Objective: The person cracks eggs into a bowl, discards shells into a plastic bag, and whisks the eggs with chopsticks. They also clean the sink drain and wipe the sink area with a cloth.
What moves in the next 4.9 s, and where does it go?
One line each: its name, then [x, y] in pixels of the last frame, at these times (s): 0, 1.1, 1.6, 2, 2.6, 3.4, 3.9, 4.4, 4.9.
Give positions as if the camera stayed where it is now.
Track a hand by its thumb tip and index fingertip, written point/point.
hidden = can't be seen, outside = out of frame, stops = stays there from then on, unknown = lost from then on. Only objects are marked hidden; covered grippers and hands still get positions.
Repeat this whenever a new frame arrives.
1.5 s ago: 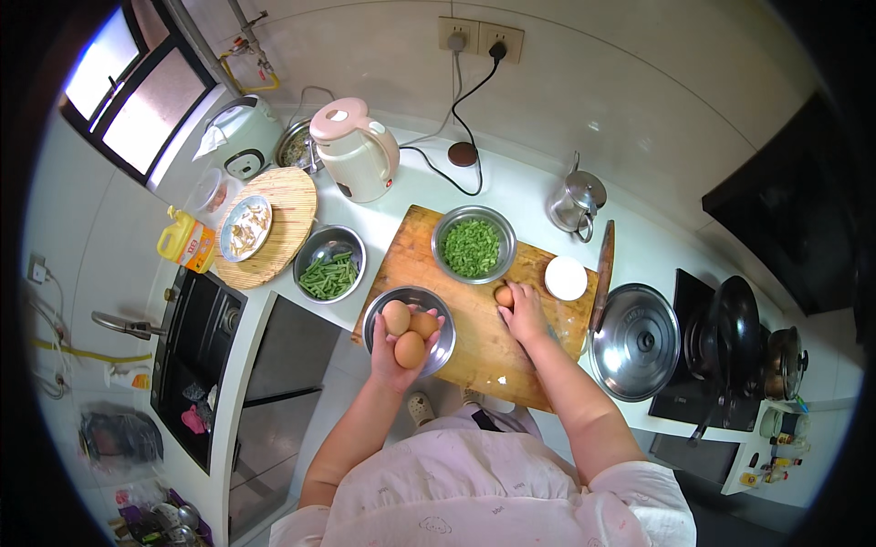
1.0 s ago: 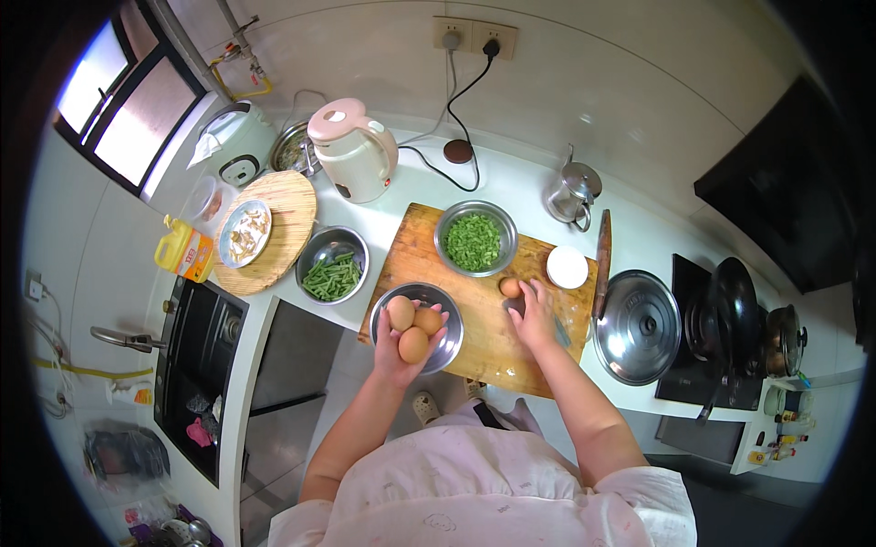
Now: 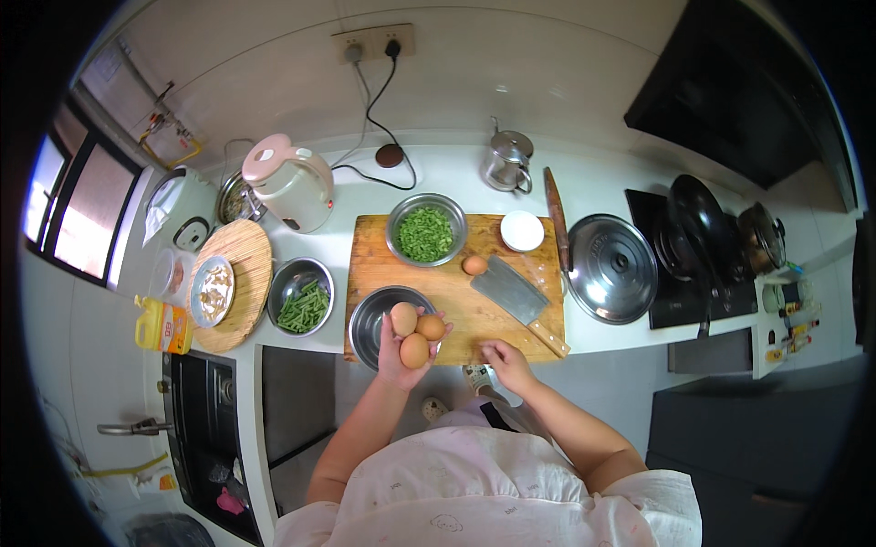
pale brown egg: [404, 319] [454, 359] [484, 350] [477, 370] [460, 365] [338, 378] [319, 356] [409, 333] [455, 274]
brown egg: [430, 327] [480, 361] [508, 354] [502, 371] [487, 364] [368, 372] [348, 354] [426, 351] [431, 316]
brown egg: [413, 351] [469, 386] [496, 377] [493, 396] [479, 391] [367, 401] [344, 380] [407, 365] [416, 340]
white ceramic bowl: hidden hidden [588, 365] [573, 382] [605, 396] [475, 308] [476, 299] [469, 310] [469, 310]
left hand: [382, 312]/[420, 307] [433, 354]/[468, 349] [464, 345]/[499, 341] [457, 367]/[492, 360] [440, 364]/[476, 354] [316, 382]/[350, 366] [301, 355]/[332, 343] [390, 323]/[421, 325] [412, 307]/[429, 300]
right hand: [484, 352]/[481, 346] [591, 347]/[565, 347] [581, 378]/[586, 368] [565, 392]/[581, 373] [610, 403]/[620, 379] [497, 316]/[492, 307] [502, 311]/[506, 299] [429, 346]/[428, 317] [461, 274]/[457, 256]

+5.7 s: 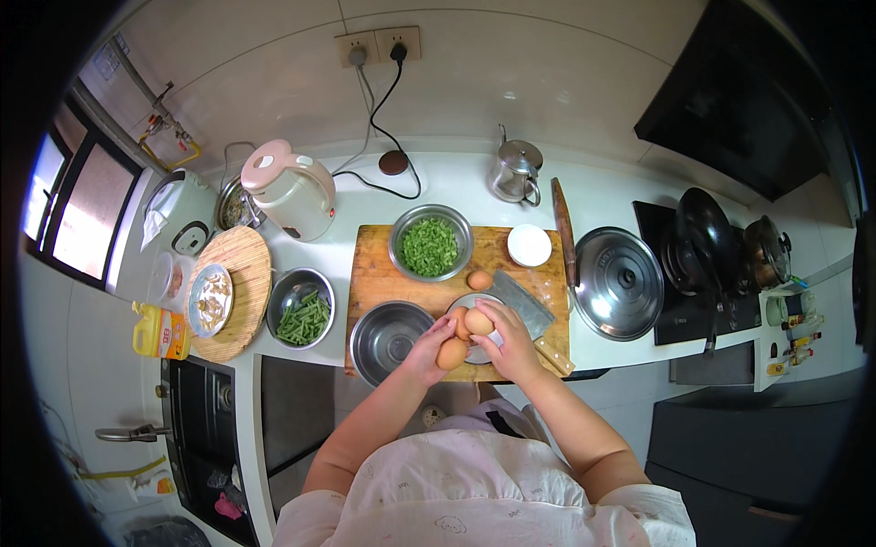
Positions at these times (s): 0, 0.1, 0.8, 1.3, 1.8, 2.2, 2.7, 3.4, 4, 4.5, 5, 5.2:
pale brown egg: [478, 321] [479, 320] [503, 299] [498, 308] [488, 305] [477, 316] [473, 304] [475, 310] [474, 313] [476, 313] [473, 302] [460, 303]
brown egg: [461, 324] [461, 323] [463, 315] [480, 334] [489, 333] [502, 337] hidden hidden hidden hidden hidden hidden
brown egg: [452, 353] [452, 353] [450, 347] hidden hidden hidden hidden hidden hidden hidden [442, 340] [434, 344]
left hand: [452, 318]/[463, 311] [451, 318]/[462, 313] [451, 313]/[462, 307] [482, 344]/[479, 318] [484, 338]/[478, 309] [467, 329]/[476, 300] [466, 315]/[463, 296] [469, 324]/[465, 299] [468, 326]/[467, 303] [465, 322]/[470, 300] [459, 315]/[464, 299] [450, 317]/[456, 308]
right hand: [477, 338]/[479, 303] [478, 336]/[481, 302] [513, 297]/[503, 283] [516, 301]/[490, 301] [502, 298]/[479, 303] [478, 304]/[473, 303] [478, 315]/[482, 300] [480, 323]/[482, 300] [491, 327]/[487, 304] [502, 322]/[490, 304] [483, 317]/[482, 295] [466, 320]/[468, 292]

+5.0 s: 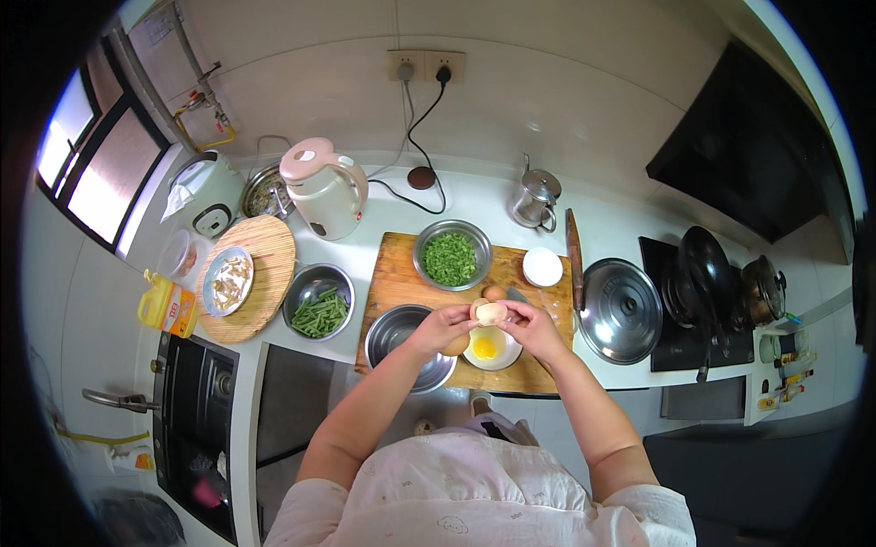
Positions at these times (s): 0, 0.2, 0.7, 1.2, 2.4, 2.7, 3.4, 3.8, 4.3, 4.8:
pale brown egg: [489, 312] [477, 311] [379, 341] [225, 463] [206, 526] [206, 531] [203, 480] [208, 474] [201, 476] [201, 476]
brown egg: hidden hidden hidden hidden hidden hidden hidden hidden [215, 480] [219, 514]
brown egg: [456, 345] [448, 348] [371, 386] [255, 490] [231, 535] [230, 546] outside [231, 543] [222, 531] [225, 531]
left hand: [475, 322]/[479, 309] [466, 323]/[472, 316] [369, 354]/[381, 345] [228, 478]/[230, 468] [212, 530]/[213, 525] [211, 539]/[212, 532] outside [226, 544]/[224, 539] [216, 535]/[217, 529] [220, 536]/[222, 531]
right hand: [497, 325]/[497, 306] [481, 327]/[485, 301] [391, 359]/[386, 330] [247, 447]/[225, 425] [203, 521]/[190, 517] [209, 536]/[195, 532] [208, 485]/[196, 473] [212, 477]/[200, 468] [200, 471]/[206, 477] [213, 515]/[216, 510]

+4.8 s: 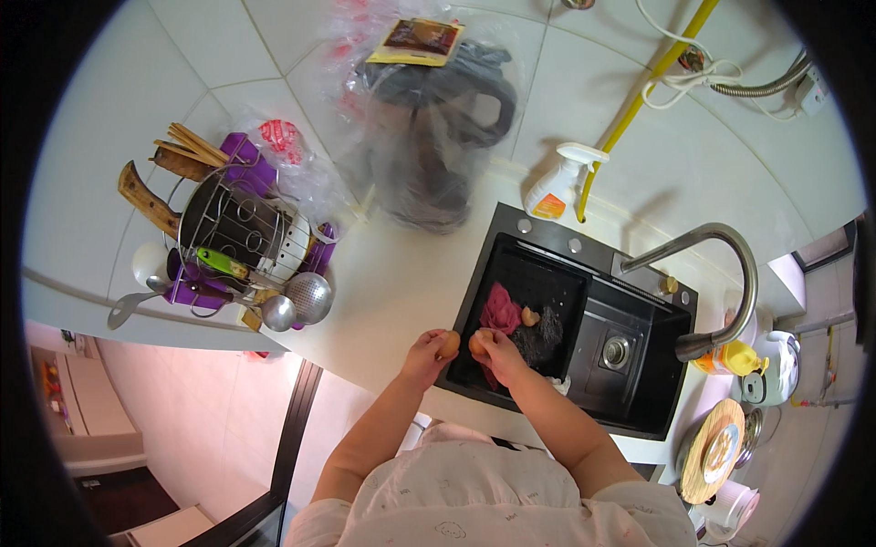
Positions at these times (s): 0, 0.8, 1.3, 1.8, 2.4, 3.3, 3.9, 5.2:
brown egg: [479, 345] [376, 311] [305, 301] [307, 308] [312, 291] [275, 313] [264, 358] [367, 341]
brown egg: [449, 345] [376, 346] [313, 331] [315, 336] [334, 341] [300, 347] [292, 394] hidden
clear plastic bag with red print: [359, 14] [359, 14] outside outside [392, 222] [440, 331] [333, 419] [400, 323]
left hand: [438, 331]/[444, 329] [361, 309]/[386, 308] [295, 299]/[309, 290] [295, 305]/[309, 298] [313, 301]/[318, 264] [258, 322]/[273, 288] [256, 370]/[264, 328] [382, 358]/[371, 326]
right hand: [478, 336]/[480, 331] [383, 293]/[379, 257] [396, 4]/outside outside [439, 255]/[430, 240] [547, 279]/[542, 266] [371, 361]/[351, 337] [433, 274]/[433, 262]

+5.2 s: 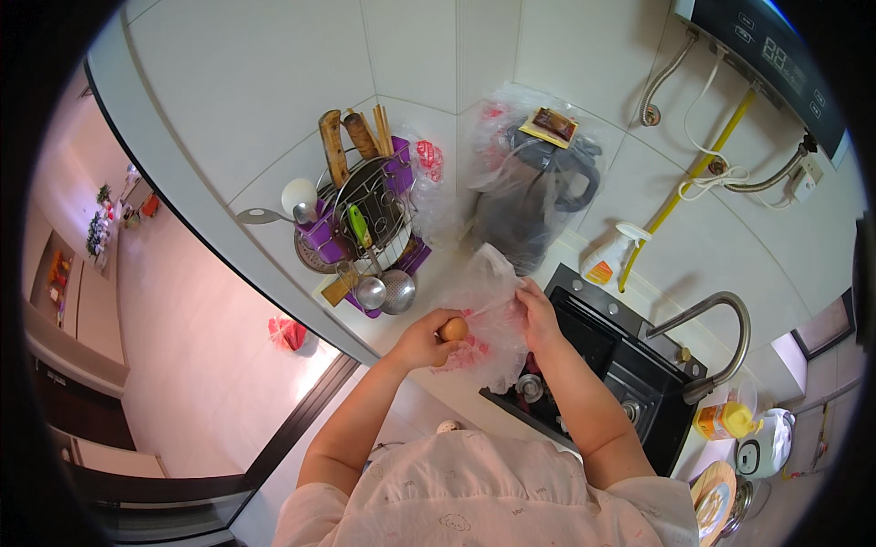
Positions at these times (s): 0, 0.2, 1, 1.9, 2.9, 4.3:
pale brown egg: [566, 361] [566, 361] [566, 361] [566, 361] [566, 361] [572, 343]
brown egg: [453, 328] [446, 321] [381, 285] [409, 307] [408, 329] [413, 293]
brown egg: hidden hidden [390, 315] [411, 340] [411, 354] [417, 322]
clear plastic bag with red print: [482, 321] [478, 329] [446, 309] [477, 307] [477, 352] [491, 318]
left hand: [461, 344]/[459, 317] [455, 336]/[455, 308] [364, 285]/[383, 272] [407, 308]/[417, 293] [415, 325]/[412, 324] [424, 289]/[421, 292]
right hand: [516, 291]/[518, 282] [532, 297]/[526, 287] [493, 337]/[484, 334] [480, 373]/[462, 365] [500, 362]/[493, 350] [573, 346]/[580, 334]

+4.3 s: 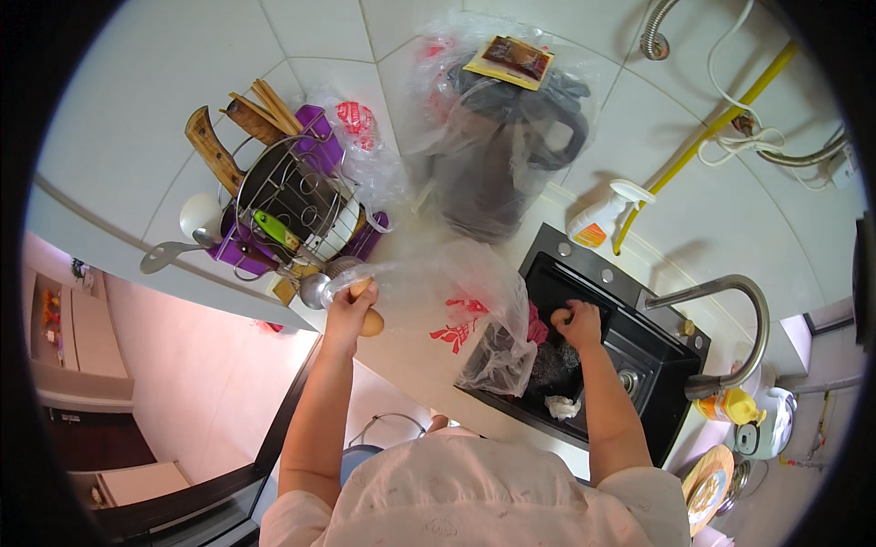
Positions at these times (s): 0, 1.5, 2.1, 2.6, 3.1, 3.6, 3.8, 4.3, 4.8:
pale brown egg: [560, 317] [424, 291] [424, 291] [424, 291] hidden hidden hidden hidden hidden
brown egg: [361, 289] [355, 311] [379, 297] [411, 314] [601, 534] outside outside outside outside
brown egg: [370, 323] hidden hidden hidden [573, 539] outside outside outside outside
clear plastic bag with red print: [454, 312] [409, 297] [416, 286] [421, 308] [421, 308] hidden hidden hidden hidden
left hand: [372, 284]/[372, 285] [369, 320]/[355, 317] [390, 311]/[379, 283] [416, 330]/[408, 294] [602, 539]/[610, 525] outside outside outside outside
right hand: [562, 320]/[570, 305] [459, 315]/[439, 264] [445, 327]/[430, 311] [539, 406]/[544, 389] outside/[614, 544] outside outside outside outside

